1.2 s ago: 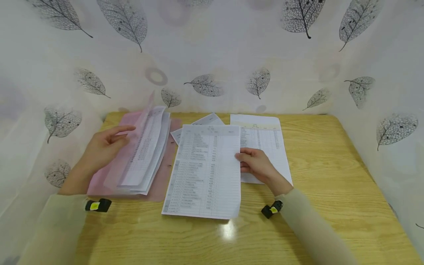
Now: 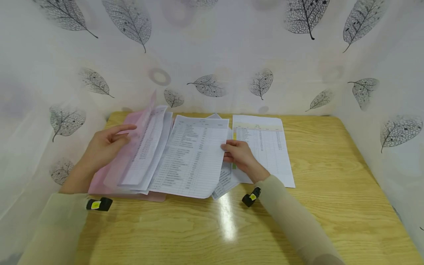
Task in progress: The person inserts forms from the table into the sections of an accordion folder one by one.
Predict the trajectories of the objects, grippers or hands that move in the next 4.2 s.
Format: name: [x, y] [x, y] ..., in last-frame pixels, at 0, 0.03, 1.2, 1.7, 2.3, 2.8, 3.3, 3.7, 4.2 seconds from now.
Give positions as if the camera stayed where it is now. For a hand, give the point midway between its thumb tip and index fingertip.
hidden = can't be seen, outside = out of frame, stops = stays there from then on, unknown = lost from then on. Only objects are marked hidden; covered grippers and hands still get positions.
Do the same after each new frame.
white form with gray printed table: [191, 156] [191, 156] [184, 150] [172, 153] [166, 155] [164, 154] [161, 154] [158, 154] [157, 154]
right hand: [222, 144] [221, 144] [208, 135] [191, 137] [180, 139] [175, 139] [171, 140] [167, 140] [166, 141]

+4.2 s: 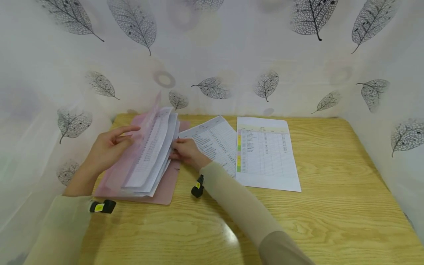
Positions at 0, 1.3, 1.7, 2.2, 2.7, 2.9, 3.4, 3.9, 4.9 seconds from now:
right hand: [170, 143] [221, 137] [248, 136] [282, 135] [294, 137] [293, 139] [290, 141] [289, 140] [283, 140]

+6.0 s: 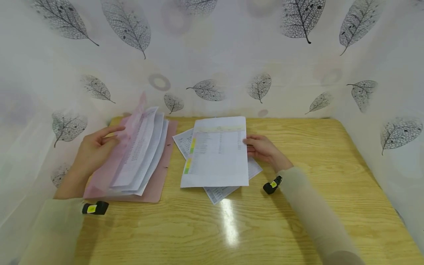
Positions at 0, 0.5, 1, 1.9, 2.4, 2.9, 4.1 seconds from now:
white form with yellow and green markings: [217, 151] [203, 150] [197, 150] [200, 151] [196, 149] [192, 151] [178, 154]
right hand: [242, 139] [230, 140] [225, 139] [225, 141] [222, 141] [218, 140] [201, 141]

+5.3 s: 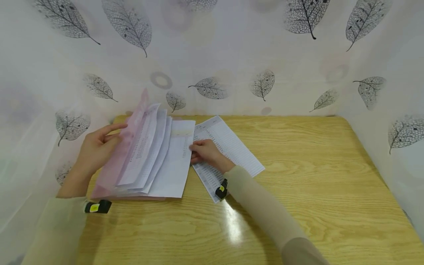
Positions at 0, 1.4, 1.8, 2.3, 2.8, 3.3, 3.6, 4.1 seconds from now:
white form with yellow and green markings: [171, 158] [166, 158] [163, 158] [161, 158] [158, 158] [159, 159] hidden hidden
right hand: [188, 147] [175, 148] [173, 148] [169, 147] [168, 147] [175, 145] [190, 144] [216, 139]

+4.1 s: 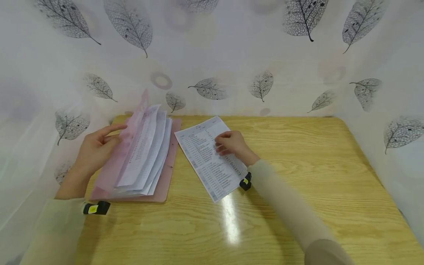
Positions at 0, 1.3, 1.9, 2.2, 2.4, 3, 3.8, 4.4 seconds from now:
white form with gray printed table: [216, 156] [216, 156] [215, 158] [215, 158] [219, 158] [216, 162] [210, 149] [199, 147]
right hand: [215, 139] [238, 141] [238, 143] [237, 141] [239, 141] [237, 147] [232, 145] [225, 146]

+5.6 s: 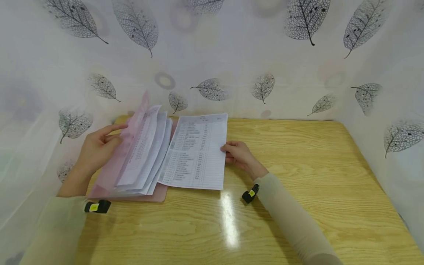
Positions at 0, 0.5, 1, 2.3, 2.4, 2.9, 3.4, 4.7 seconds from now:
right hand: [221, 147] [219, 144] [220, 148] [217, 146] [217, 147] [215, 144] [219, 142] [211, 141]

